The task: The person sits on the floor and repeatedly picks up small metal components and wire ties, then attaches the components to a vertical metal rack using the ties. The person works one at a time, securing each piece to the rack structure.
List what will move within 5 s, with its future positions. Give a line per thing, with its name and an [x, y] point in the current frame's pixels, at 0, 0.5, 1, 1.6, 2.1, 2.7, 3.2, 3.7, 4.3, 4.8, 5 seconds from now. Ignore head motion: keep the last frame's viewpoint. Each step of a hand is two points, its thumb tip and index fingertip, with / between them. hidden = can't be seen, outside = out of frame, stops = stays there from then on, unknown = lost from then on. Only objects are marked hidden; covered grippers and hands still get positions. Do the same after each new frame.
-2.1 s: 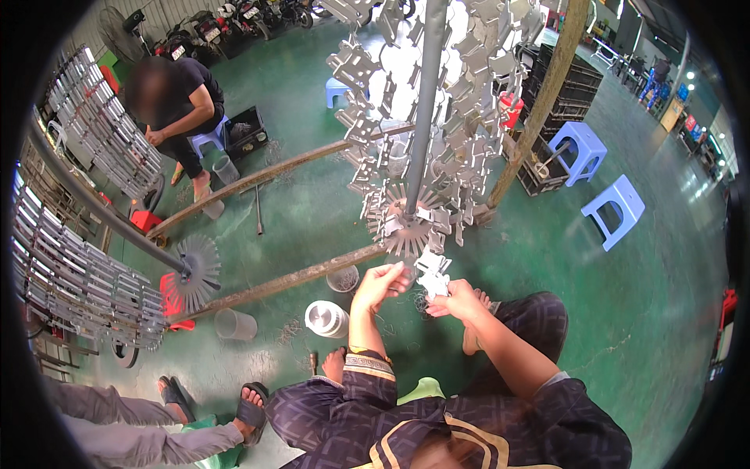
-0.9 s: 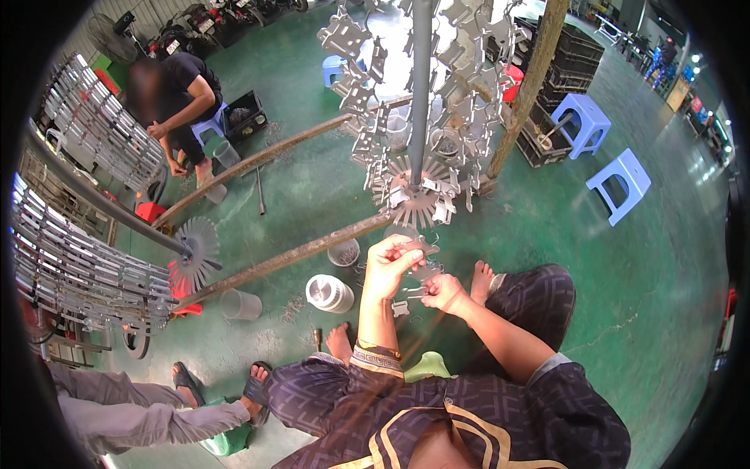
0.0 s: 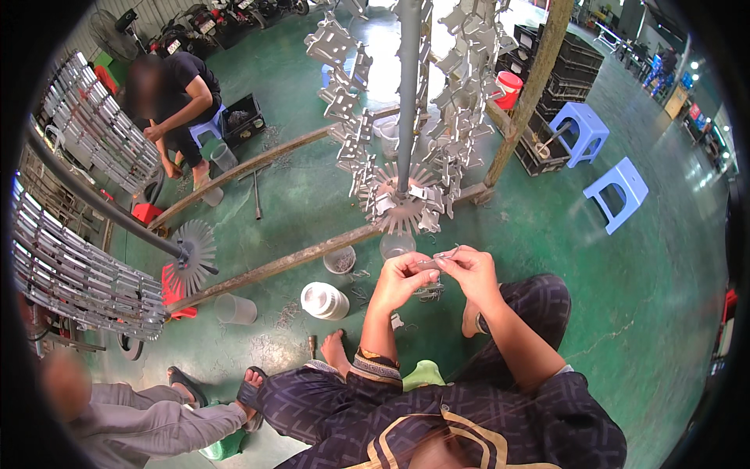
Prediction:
chain of hooked metal brackets: [429, 272] [430, 288] [422, 276] [416, 279] [423, 289] [426, 294] [420, 289] [424, 290] stops
silver metal bracket: [429, 219] [429, 219] [435, 221] [436, 231] [451, 258] [452, 253] stops
left hand: [433, 273]/[433, 263] [433, 269]/[431, 266] [419, 259]/[419, 261] [416, 261]/[415, 263] [426, 265]/[425, 265] [432, 268]/[432, 267] [422, 267]/[423, 266] [429, 265]/[429, 266] stops
right hand: [441, 262]/[439, 257] [434, 276]/[437, 274] [439, 226]/[441, 230] [444, 240]/[446, 238] [465, 262]/[464, 256] [463, 263]/[464, 256] stops

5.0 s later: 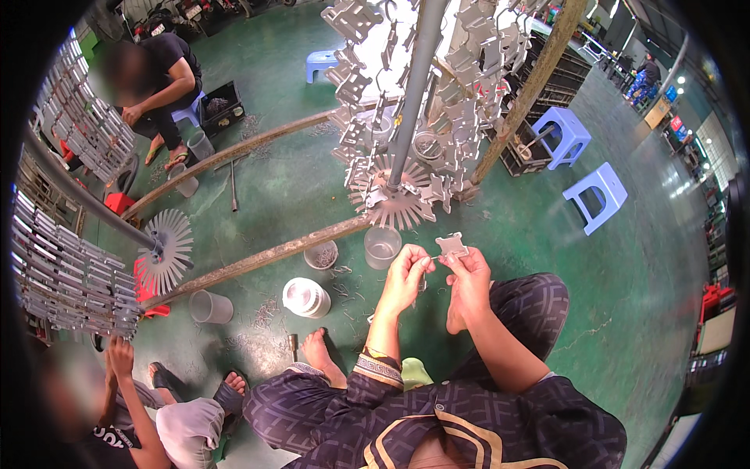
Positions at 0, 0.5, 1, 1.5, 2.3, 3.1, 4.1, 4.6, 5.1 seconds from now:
chain of hooked metal brackets: [422, 283] [425, 282] [430, 275] [414, 284] [409, 288] [406, 280] [372, 275] [412, 284] [437, 269]
silver metal bracket: [371, 319] [371, 319] [371, 319] [371, 319] [371, 319] [371, 319] [406, 269] [421, 246] [451, 219]
silver metal bracket: [451, 246] [447, 245] [444, 253] [440, 258] [420, 271] [400, 271] hidden hidden hidden
left hand: [428, 259]/[428, 260] [429, 260]/[428, 260] [432, 269]/[430, 263] [412, 265]/[411, 252] [409, 263]/[406, 263] [395, 281]/[388, 278] [374, 280]/[364, 274] [409, 282]/[402, 278] [443, 264]/[436, 262]
right hand: [451, 256]/[454, 249] [449, 258]/[452, 255] [447, 263]/[449, 258] [442, 268]/[444, 263] [423, 280]/[426, 273] [426, 271]/[415, 272] [381, 321]/[380, 319] [420, 262]/[423, 257] [442, 237]/[443, 229]

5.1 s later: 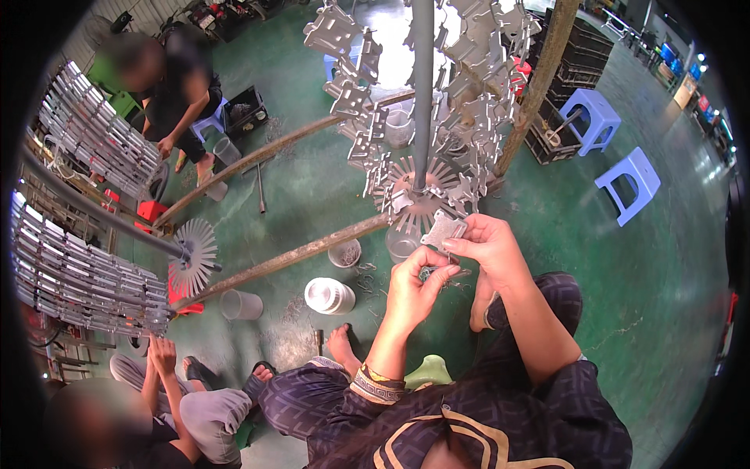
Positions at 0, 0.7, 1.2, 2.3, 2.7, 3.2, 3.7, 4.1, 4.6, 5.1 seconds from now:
chain of hooked metal brackets: [446, 274] [458, 270] [465, 241] [459, 245] [461, 253] [436, 261] [422, 270] [377, 285] [331, 297] [328, 287]
silver metal bracket: [444, 231] [461, 219] [479, 216] [469, 214] [464, 222] [435, 245] [417, 250] [366, 257] [316, 289] [307, 283]
small wire hook: hidden hidden hidden hidden hidden [416, 230] [401, 233] [370, 250] [314, 272] [317, 264]
left hand: [452, 269]/[446, 268] [460, 255]/[453, 256] [428, 258]/[426, 249] [419, 323]/[416, 322] [425, 287]/[425, 286] [420, 240]/[419, 235] [407, 241]/[405, 236] [379, 268]/[369, 262] [327, 285]/[316, 281] [326, 279]/[315, 274]
right hand: [450, 243]/[452, 234] [463, 232]/[466, 228] [484, 232]/[491, 229] [480, 231]/[488, 231] [472, 237]/[479, 234] [452, 250]/[460, 246] [438, 257]/[445, 250] [419, 233]/[411, 215] [396, 204]/[388, 187] [408, 207]/[405, 192]

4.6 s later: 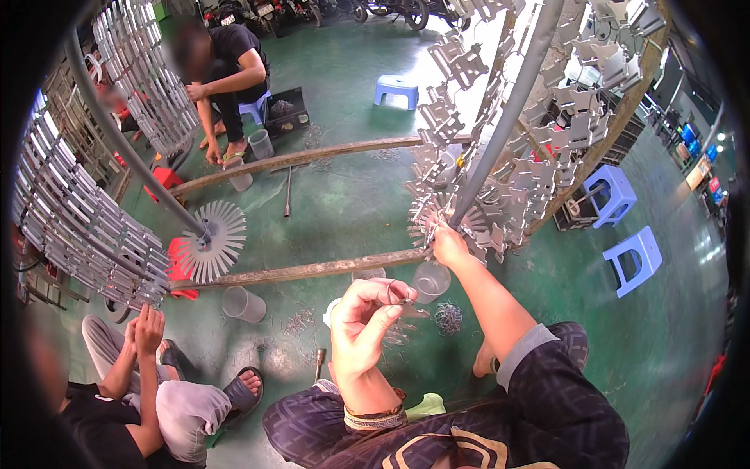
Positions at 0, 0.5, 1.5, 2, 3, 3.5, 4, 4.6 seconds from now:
chain of hooked metal brackets: [404, 320] [402, 310] [471, 324] [483, 325] [553, 303] [560, 300] [565, 303] [554, 309]
silver metal bracket: hidden hidden [483, 263] [522, 273] [571, 279] [573, 278] [575, 277] [562, 287]
silver metal bracket: hidden hidden hidden hidden [483, 236] [483, 236] [477, 234] [508, 258]
small wire hook: [391, 292] [394, 285] [487, 295] [515, 299] hidden hidden hidden hidden
left hand: [401, 308]/[392, 301] [400, 301]/[389, 294] [481, 311]/[479, 305] [477, 298]/[473, 283] [448, 255]/[439, 243] [454, 273]/[452, 262] [462, 243]/[459, 232] [477, 259]/[477, 258]
right hand: [434, 242]/[430, 224] [445, 247]/[445, 232] [492, 264]/[498, 264] [524, 277]/[530, 277] [571, 283]/[581, 282] [575, 282]/[584, 281] [577, 282]/[584, 281] [563, 290]/[571, 282]

